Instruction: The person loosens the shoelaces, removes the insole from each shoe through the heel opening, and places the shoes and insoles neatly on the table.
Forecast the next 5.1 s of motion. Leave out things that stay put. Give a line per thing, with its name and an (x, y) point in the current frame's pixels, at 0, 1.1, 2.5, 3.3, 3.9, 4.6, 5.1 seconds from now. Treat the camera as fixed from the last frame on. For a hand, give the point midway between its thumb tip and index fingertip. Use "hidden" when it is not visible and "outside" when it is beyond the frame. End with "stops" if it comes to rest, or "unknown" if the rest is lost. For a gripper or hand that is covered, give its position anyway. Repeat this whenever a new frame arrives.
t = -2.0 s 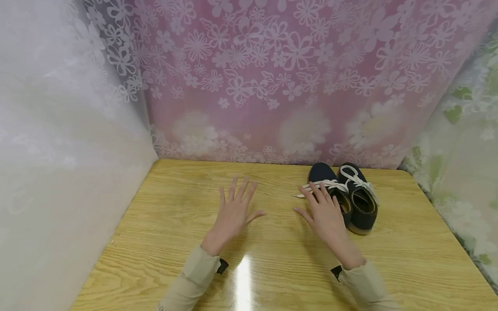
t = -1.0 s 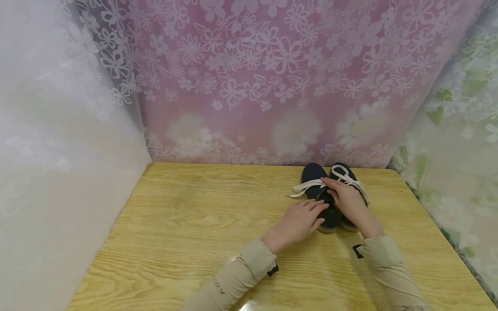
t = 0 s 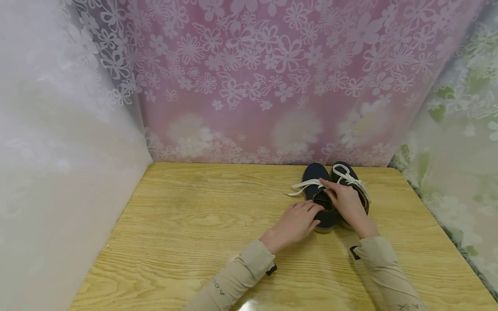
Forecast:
navy sneaker with white laces: (321, 196) (309, 203) (298, 209) (299, 209) (298, 210) (294, 214) (292, 214)
navy sneaker with white laces: (352, 185) (352, 185) (352, 185) (346, 188) (347, 191) (352, 196) (352, 196)
left hand: (326, 214) (311, 220) (289, 221) (296, 209) (294, 211) (289, 215) (288, 215)
right hand: (326, 185) (316, 194) (302, 203) (341, 191) (352, 190) (319, 188) (303, 196)

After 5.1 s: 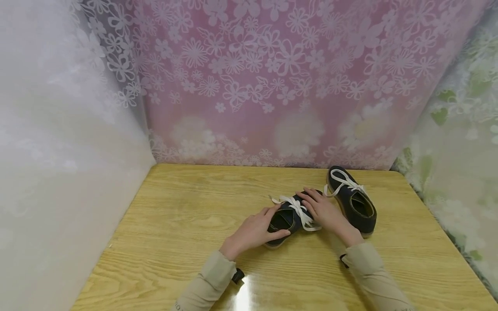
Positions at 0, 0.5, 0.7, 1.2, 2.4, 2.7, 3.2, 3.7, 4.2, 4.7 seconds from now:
navy sneaker with white laces: (293, 216) (289, 219) (287, 221) (285, 223) (275, 224) stops
left hand: (290, 216) (284, 218) (282, 219) (273, 214) (263, 213) (264, 213) (265, 212) (277, 219) (276, 214) (273, 210)
right hand: (305, 198) (304, 203) (305, 206) (303, 213) (295, 217) (289, 216) (286, 215) stops

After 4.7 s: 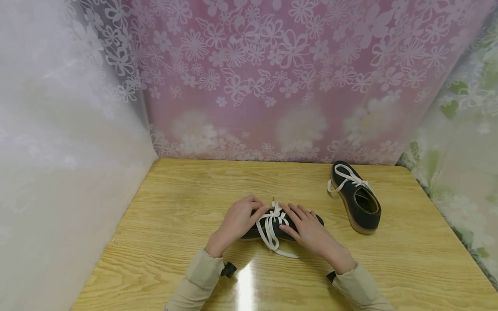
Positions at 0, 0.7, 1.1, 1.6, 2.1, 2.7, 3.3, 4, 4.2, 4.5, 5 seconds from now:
left hand: (273, 211) (275, 215) (274, 219) (270, 202) (266, 203) (274, 206) (270, 210) (273, 207) (264, 197) (269, 206) (273, 212)

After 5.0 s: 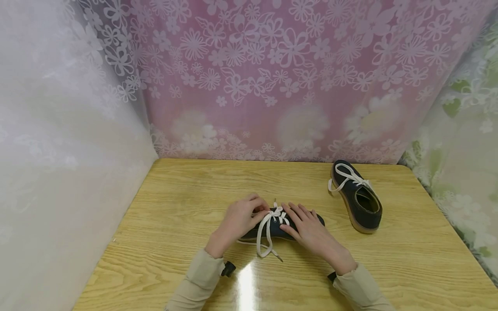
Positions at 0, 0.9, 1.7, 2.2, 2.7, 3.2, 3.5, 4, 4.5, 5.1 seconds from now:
left hand: (274, 211) (275, 215) (262, 197) (281, 220) (273, 213) (263, 190) (277, 184) (280, 212) (281, 219) (279, 216)

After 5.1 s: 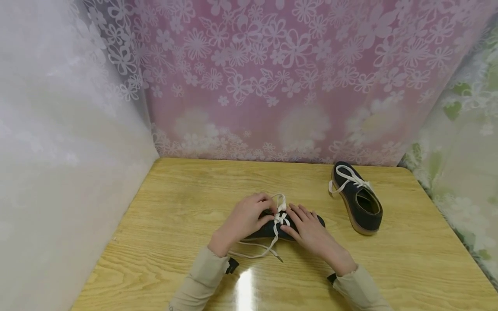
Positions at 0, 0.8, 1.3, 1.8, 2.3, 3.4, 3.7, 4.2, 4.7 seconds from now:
left hand: (281, 215) (282, 209) (279, 219) (275, 199) (277, 210) (265, 186) (266, 188) (271, 215) (276, 199)

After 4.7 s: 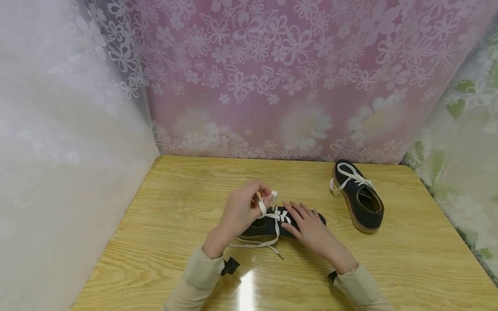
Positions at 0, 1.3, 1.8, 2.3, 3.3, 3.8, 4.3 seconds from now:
left hand: (277, 198) (280, 216) (280, 198) (280, 203) (280, 208) (282, 199) (271, 222)

